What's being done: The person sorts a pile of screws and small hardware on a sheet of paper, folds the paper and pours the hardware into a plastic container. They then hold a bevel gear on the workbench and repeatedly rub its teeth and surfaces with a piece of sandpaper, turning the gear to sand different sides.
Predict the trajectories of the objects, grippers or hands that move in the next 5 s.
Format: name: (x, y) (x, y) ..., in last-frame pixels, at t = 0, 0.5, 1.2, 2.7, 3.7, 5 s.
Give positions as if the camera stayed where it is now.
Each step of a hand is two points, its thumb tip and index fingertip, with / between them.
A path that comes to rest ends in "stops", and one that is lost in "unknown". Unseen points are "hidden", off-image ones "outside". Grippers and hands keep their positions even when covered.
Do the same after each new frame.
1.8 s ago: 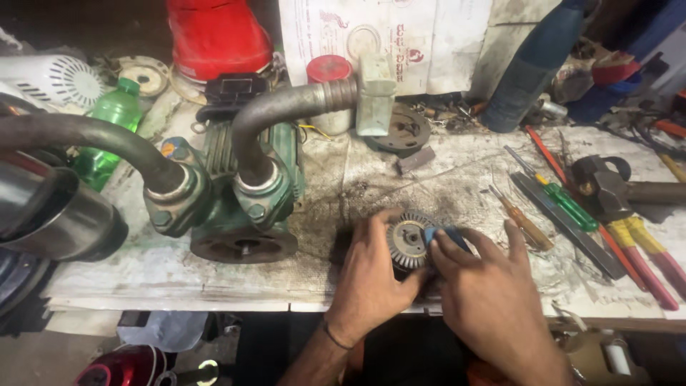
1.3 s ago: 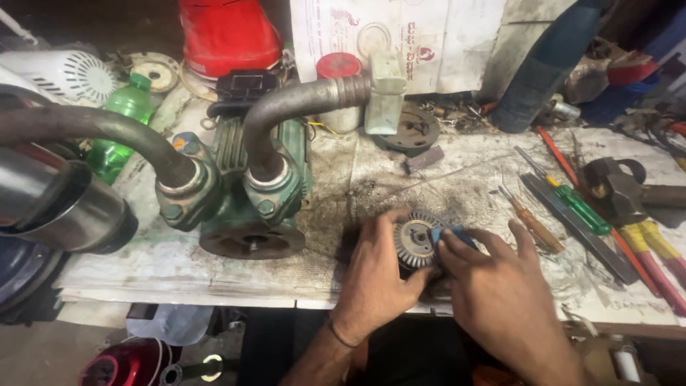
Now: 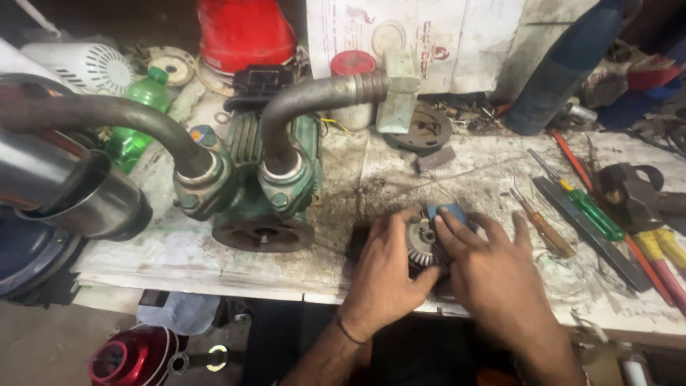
blue sandpaper piece: (448, 217) (454, 226) (455, 237) (466, 234) (471, 239) (474, 241)
left hand: (435, 269)/(414, 210) (438, 272)/(412, 211) (439, 272)/(415, 208) (439, 276)/(417, 215) (442, 276)/(417, 215) (447, 278)/(416, 212)
right hand: (459, 270)/(441, 218) (452, 288)/(447, 232) (436, 290)/(449, 232) (456, 277)/(452, 237) (462, 279)/(461, 250) (469, 284)/(465, 253)

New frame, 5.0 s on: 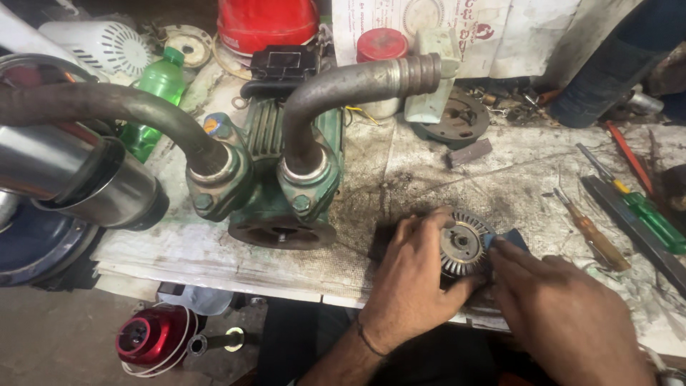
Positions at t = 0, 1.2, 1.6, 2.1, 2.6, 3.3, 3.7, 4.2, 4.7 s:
blue sandpaper piece: (506, 242) (510, 241) (502, 229) (503, 229) (502, 230) (493, 225) (486, 235) (486, 243) (500, 241)
left hand: (476, 282)/(445, 210) (475, 279)/(447, 213) (475, 282)/(448, 216) (475, 281)/(447, 212) (473, 283)/(447, 216) (473, 281)/(444, 211) (465, 278)/(442, 209) (462, 279)/(437, 208) (472, 278)/(441, 209)
right hand: (497, 288)/(494, 255) (498, 280)/(495, 251) (501, 277)/(497, 243) (503, 274)/(503, 247) (502, 277)/(499, 247) (495, 278)/(486, 243) (480, 284)/(477, 240) (474, 283)/(471, 245) (484, 282)/(482, 243)

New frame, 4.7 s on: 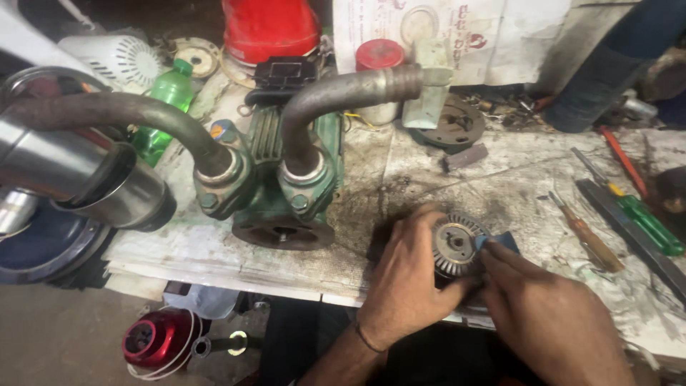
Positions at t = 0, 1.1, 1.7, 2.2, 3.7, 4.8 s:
round toothed metal gear: (457, 242) (449, 245) (450, 244) (452, 245) (447, 239) (440, 242)
blue sandpaper piece: (497, 243) (483, 225) (492, 244) (495, 243) (488, 236) (539, 248)
left hand: (469, 280)/(438, 212) (460, 283)/(431, 216) (463, 282)/(431, 213) (462, 281)/(432, 213) (470, 276)/(427, 199) (463, 277)/(419, 200)
right hand: (483, 284)/(480, 245) (480, 274)/(481, 240) (480, 288)/(474, 249) (488, 284)/(482, 250) (490, 287)/(485, 252) (545, 304)/(535, 255)

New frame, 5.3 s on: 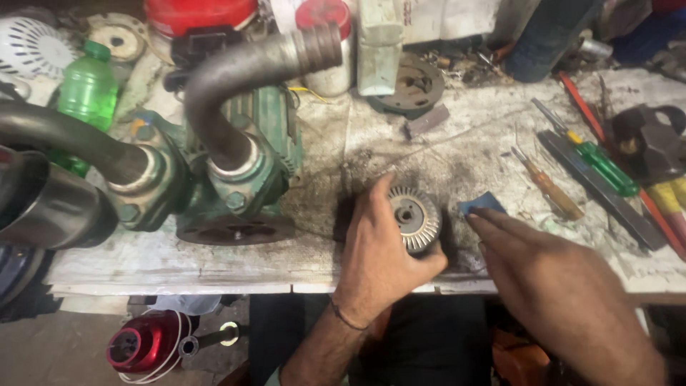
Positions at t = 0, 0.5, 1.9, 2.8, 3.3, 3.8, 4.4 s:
blue sandpaper piece: (481, 205) (437, 189) (432, 189) (434, 193) (431, 193) (447, 201) (427, 203)
left hand: (441, 245)/(387, 169) (441, 240)/(390, 170) (426, 239)/(397, 191) (431, 254)/(387, 181) (432, 257)/(389, 181) (444, 257)/(380, 167) (437, 255)/(377, 168)
right hand: (484, 256)/(474, 217) (454, 241)/(438, 206) (435, 248)/(426, 205) (452, 248)/(437, 213) (439, 244)/(436, 219) (459, 258)/(450, 233) (447, 251)/(435, 213)

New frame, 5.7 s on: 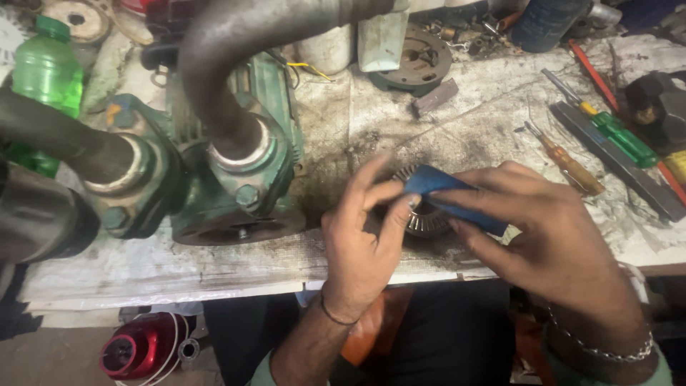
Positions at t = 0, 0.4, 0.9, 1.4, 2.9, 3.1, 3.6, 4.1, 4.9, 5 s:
blue sandpaper piece: (452, 196) (511, 155) (450, 176) (437, 178) (444, 169) (448, 183) (449, 183) (462, 211) (454, 218) (457, 195)
left hand: (412, 200)/(384, 154) (374, 183)/(369, 164) (447, 234)/(398, 156) (443, 227)/(396, 154) (443, 224)/(393, 151) (446, 224)/(399, 153) (450, 225)/(402, 156) (452, 230)/(402, 158) (435, 235)/(396, 148) (439, 238)/(396, 151)
right hand: (463, 238)/(444, 201) (493, 203)/(502, 144) (459, 224)/(448, 187) (456, 225)/(445, 178) (451, 201)/(445, 177) (459, 216)/(452, 188) (455, 215)/(458, 202) (481, 239)/(477, 234) (475, 264)/(452, 221) (473, 252)/(458, 209)

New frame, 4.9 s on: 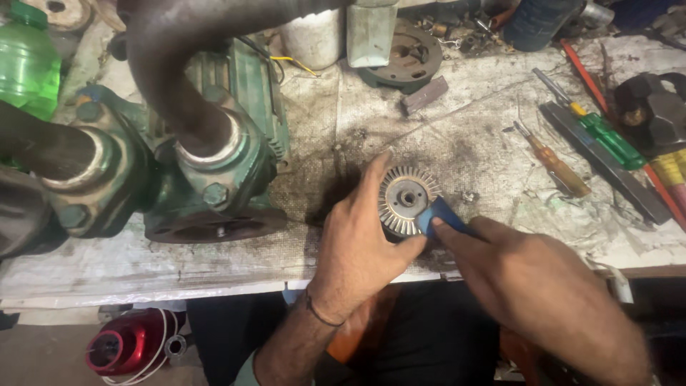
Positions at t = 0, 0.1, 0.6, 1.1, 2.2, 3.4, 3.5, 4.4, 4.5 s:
blue sandpaper piece: (442, 218) (445, 194) (440, 202) (429, 215) (442, 204) (443, 194) (441, 209) (411, 184) (419, 198)
left hand: (421, 234)/(383, 146) (425, 237)/(384, 149) (424, 236)/(388, 150) (426, 238)/(386, 150) (431, 236)/(397, 149) (454, 230)/(395, 175) (445, 228)/(391, 171) (424, 222)/(384, 157) (430, 230)/(387, 160)
right hand: (462, 264)/(440, 220) (460, 252)/(446, 208) (459, 236)/(445, 215) (452, 258)/(427, 223) (451, 244)/(441, 207) (460, 231)/(434, 213) (473, 227)/(430, 203) (423, 231)/(407, 182) (421, 244)/(406, 188)

